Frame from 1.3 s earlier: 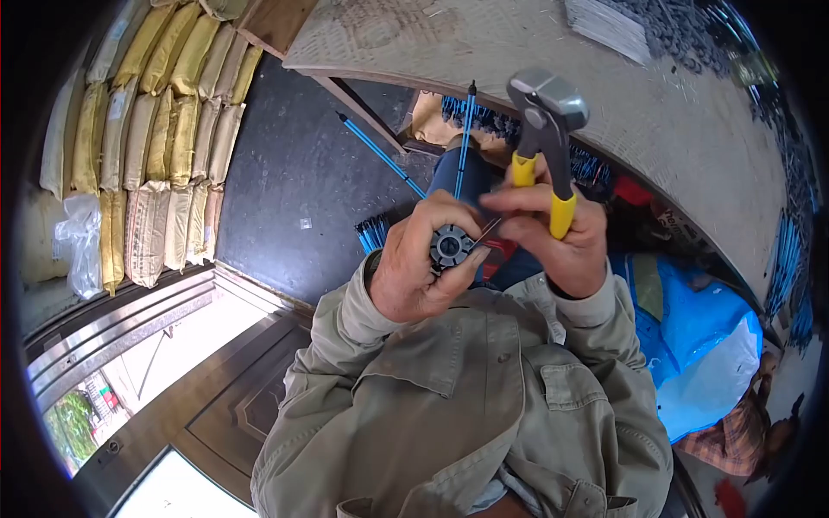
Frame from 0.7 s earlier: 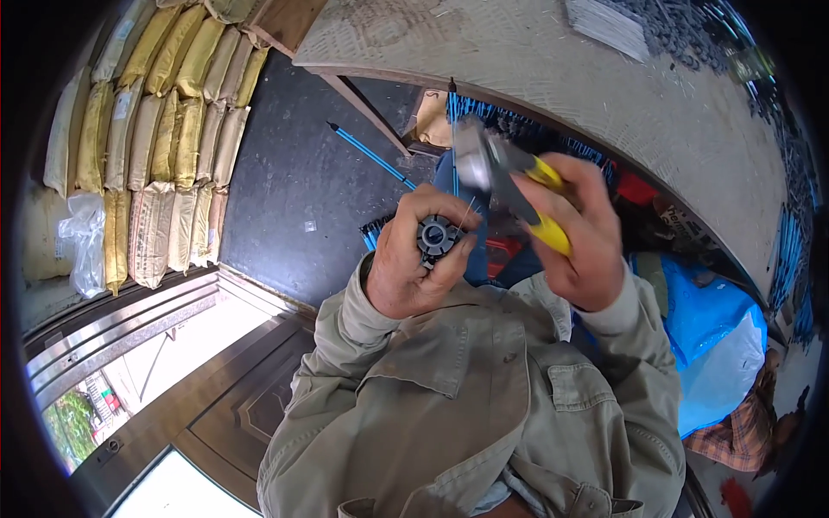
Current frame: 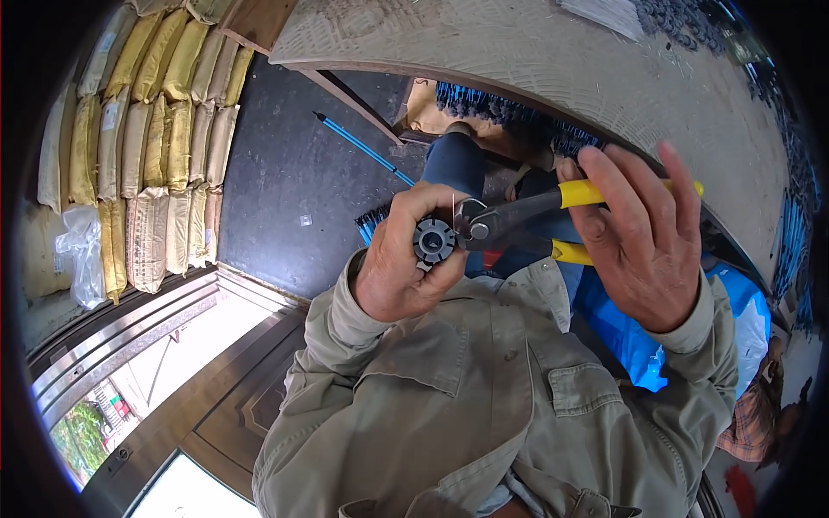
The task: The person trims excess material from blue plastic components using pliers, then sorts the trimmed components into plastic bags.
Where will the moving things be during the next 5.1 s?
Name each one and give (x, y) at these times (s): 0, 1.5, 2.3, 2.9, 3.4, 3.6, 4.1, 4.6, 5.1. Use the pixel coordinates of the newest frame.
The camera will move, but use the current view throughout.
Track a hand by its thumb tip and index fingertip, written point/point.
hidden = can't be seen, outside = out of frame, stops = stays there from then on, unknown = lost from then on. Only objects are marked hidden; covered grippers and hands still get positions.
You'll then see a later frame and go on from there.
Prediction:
yellow-handled cutting pliers: (531, 223) (519, 215) (526, 298) (519, 285) (530, 245) (537, 250) (503, 283) (545, 171) (520, 206)
blue umbrella rib assembly: (434, 240) (426, 227) (433, 271) (426, 257) (438, 246) (447, 247) (436, 226) (491, 259) (457, 270)
left hand: (445, 241)/(452, 198) (449, 235)/(444, 198) (454, 345)/(492, 266) (455, 332)/(481, 250) (488, 299)/(491, 224) (487, 307)/(498, 226) (443, 326)/(496, 210) (480, 367)/(524, 191) (283, 201)/(337, 140)
right hand: (598, 212)/(581, 185) (547, 218)/(568, 190) (595, 331)/(542, 295) (586, 335)/(560, 278) (594, 246)/(578, 224) (600, 266)/(592, 239) (557, 305)/(545, 352) (514, 233)/(508, 217) (487, 268)/(482, 254)

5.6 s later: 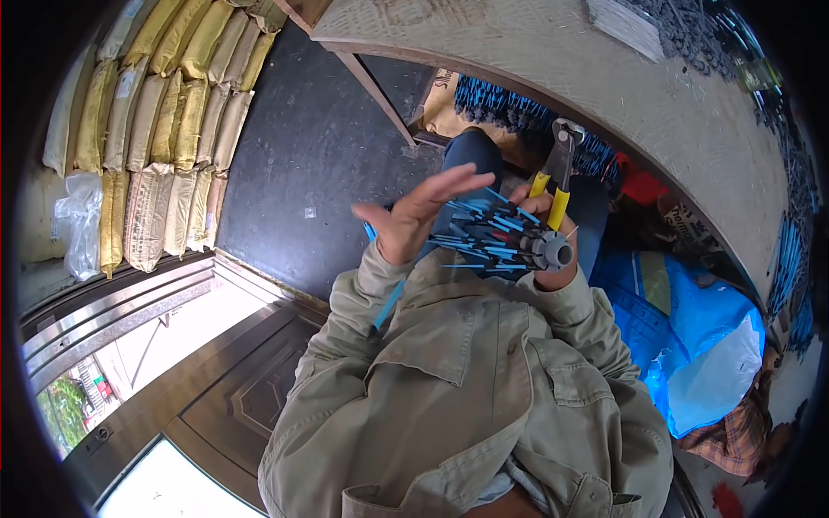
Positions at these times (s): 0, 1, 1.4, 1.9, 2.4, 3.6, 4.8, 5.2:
yellow-handled cutting pliers: (557, 168) (565, 171) (540, 170) (582, 183) (559, 167) (539, 228) (543, 205) (548, 205)
blue umbrella rib assembly: (499, 238) (506, 239) (477, 235) (446, 242) (451, 245) (446, 233) (440, 219) (437, 214)
left hand: (345, 214)/(471, 169) (363, 232)/(353, 195) (497, 327)/(468, 127) (487, 249)/(481, 214) (493, 256)/(487, 229) (482, 245)/(482, 213) (479, 226)/(471, 206) (477, 225)/(471, 201)
right hand: (526, 221)/(518, 214) (530, 226)/(523, 217) (505, 224)/(499, 214) (526, 222)/(523, 200) (503, 234)/(502, 212) (590, 234)/(587, 211) (565, 177)/(567, 174) (574, 183)/(572, 173)

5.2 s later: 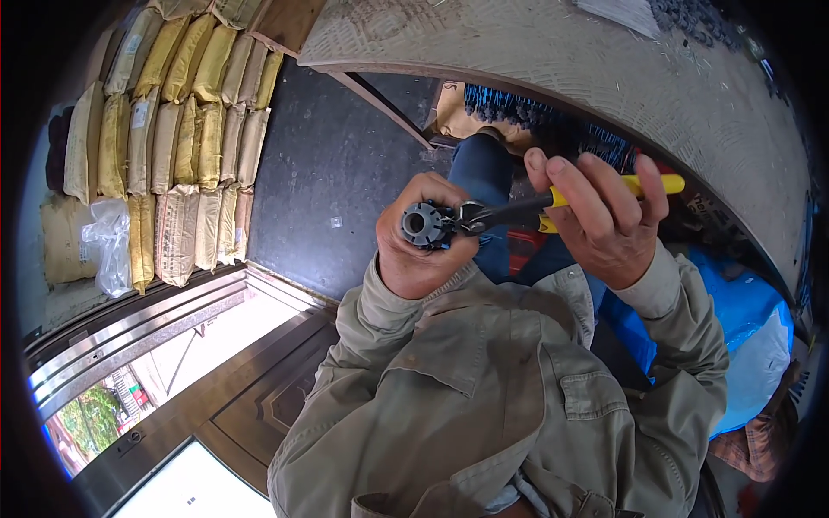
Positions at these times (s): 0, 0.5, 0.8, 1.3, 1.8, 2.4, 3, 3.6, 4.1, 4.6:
yellow-handled cutting pliers: (538, 207) (536, 283) (523, 265) (525, 262) (525, 261) (553, 229) (588, 263) (521, 284) (548, 240) (536, 239)
blue umbrella rib assembly: (429, 224) (444, 265) (432, 252) (431, 245) (439, 244) (457, 225) (499, 233) (463, 228) (449, 216) (444, 219)
left hand: (471, 231)/(460, 209) (477, 328)/(494, 247) (471, 317)/(477, 232) (471, 312)/(477, 226) (475, 313)/(487, 228) (514, 287)/(505, 201) (532, 304)/(536, 221) (473, 310)/(504, 238) (486, 281)/(486, 204) (477, 274)/(469, 201)
right hand: (567, 181)/(557, 172) (587, 339)/(556, 285) (559, 308)/(548, 229) (576, 282)/(567, 224) (586, 290)/(566, 248) (625, 251)/(628, 222) (624, 307)/(644, 287) (571, 316)/(569, 347) (574, 289)/(568, 272) (569, 283)/(561, 262)

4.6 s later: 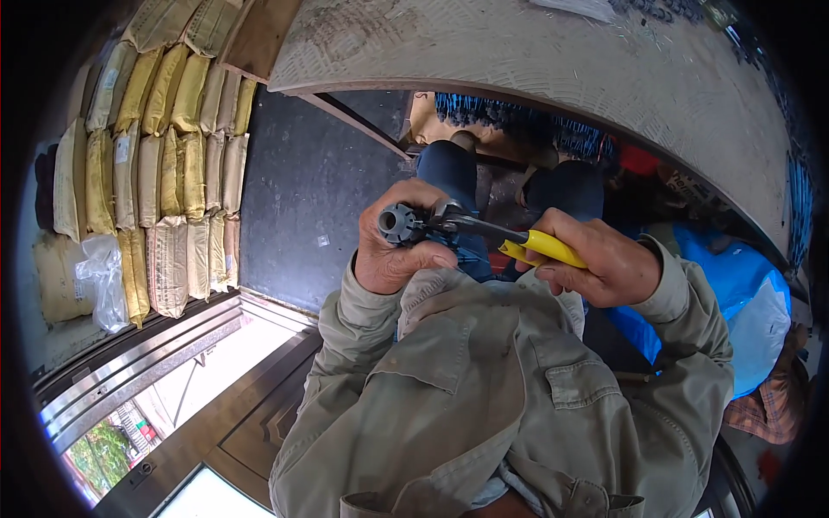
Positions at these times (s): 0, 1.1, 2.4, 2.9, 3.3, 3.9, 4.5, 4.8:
yellow-handled cutting pliers: (503, 234) (529, 216) (584, 55) stops
blue umbrella rib assembly: (414, 227) (423, 231) (427, 256) (473, 266) (480, 298) (449, 306) (456, 299) (464, 290)
thin metal wire: hidden hidden hidden (433, 244) hidden hidden hidden (464, 256)
left hand: (451, 275)/(437, 207) (436, 286)/(450, 202) (380, 201)/(413, 196) (433, 259)/(453, 242) (441, 297)/(457, 277) (377, 235)/(399, 238) (428, 267)/(422, 253) (454, 271)/(454, 244)
right hand: (543, 274)/(534, 255) (601, 229)/(583, 215) (435, 260)/(408, 238) (465, 265)/(459, 239) (480, 309)/(470, 274) (500, 361)/(507, 349) (476, 308)/(492, 301) (465, 280)/(480, 281)

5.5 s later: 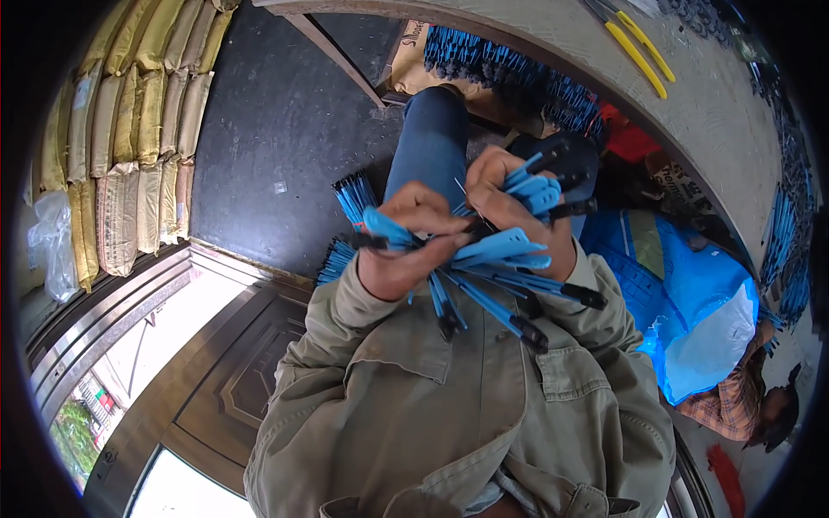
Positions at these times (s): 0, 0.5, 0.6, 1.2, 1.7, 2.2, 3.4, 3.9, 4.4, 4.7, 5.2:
blue umbrella rib assembly: (473, 253) (428, 231) (421, 235) (425, 271) (449, 208) (410, 206) (449, 256) (452, 267) (466, 266) (466, 268) (468, 276)
grey plastic notched runner tube: hidden hidden hidden hidden hidden hidden (485, 148) (456, 250) (478, 238) (480, 240) (483, 250)
thin metal wire: (462, 192) (426, 185) (420, 184) (425, 240) hidden hidden hidden (466, 220) (468, 210) (467, 215) (465, 224)
left hand: (456, 238)/(464, 217) (420, 203)/(433, 194) (411, 194)/(426, 194) (412, 274)/(407, 258) (442, 222)/(442, 192) (385, 236)/(404, 204) (442, 269)/(462, 238) (443, 271)/(459, 229) (468, 270)/(473, 230) (471, 270)/(460, 236) (462, 285)/(453, 253)
right hand: (472, 202)/(484, 211) (416, 183)/(433, 192) (415, 213)/(434, 208) (447, 278)/(457, 238) (473, 223)/(476, 165) outside (485, 187)/(482, 52) (488, 250)/(449, 178) (494, 265)/(492, 217) (489, 254)/(489, 226) (491, 240)/(488, 234)

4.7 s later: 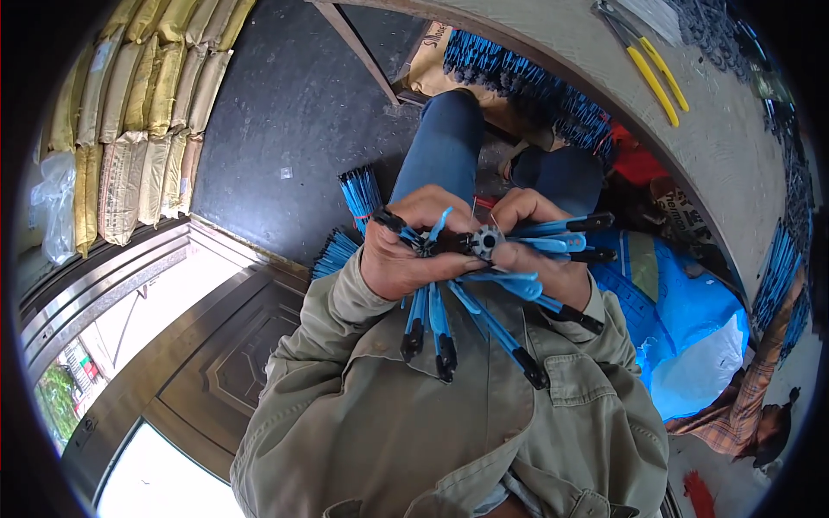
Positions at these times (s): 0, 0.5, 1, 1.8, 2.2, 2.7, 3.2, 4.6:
blue umbrella rib assembly: (469, 268) (470, 276) (461, 273) (462, 297) (474, 301) (467, 291) (451, 191) (434, 251)
grey plastic notched runner tube: (486, 242) (488, 252) (474, 251) (475, 282) (481, 286) (473, 283) (460, 183) (433, 241)
thin metal wire: (476, 217) (473, 226) (470, 228) (460, 260) (470, 261) (476, 253) (476, 181) (460, 251)
left hand: (473, 270)/(467, 237) (463, 285)/(458, 252) (458, 277)/(448, 249) (443, 302)/(446, 271) (453, 286)/(455, 268) (446, 274)/(450, 258) (393, 249)/(365, 192) (440, 274)/(449, 224)
right hand: (493, 256)/(496, 230) (497, 243)/(494, 238) (485, 262)/(486, 231) (482, 312)/(482, 264) (483, 317)/(485, 275) (488, 305)/(486, 253) (451, 211)/(471, 174) (490, 268)/(477, 247)

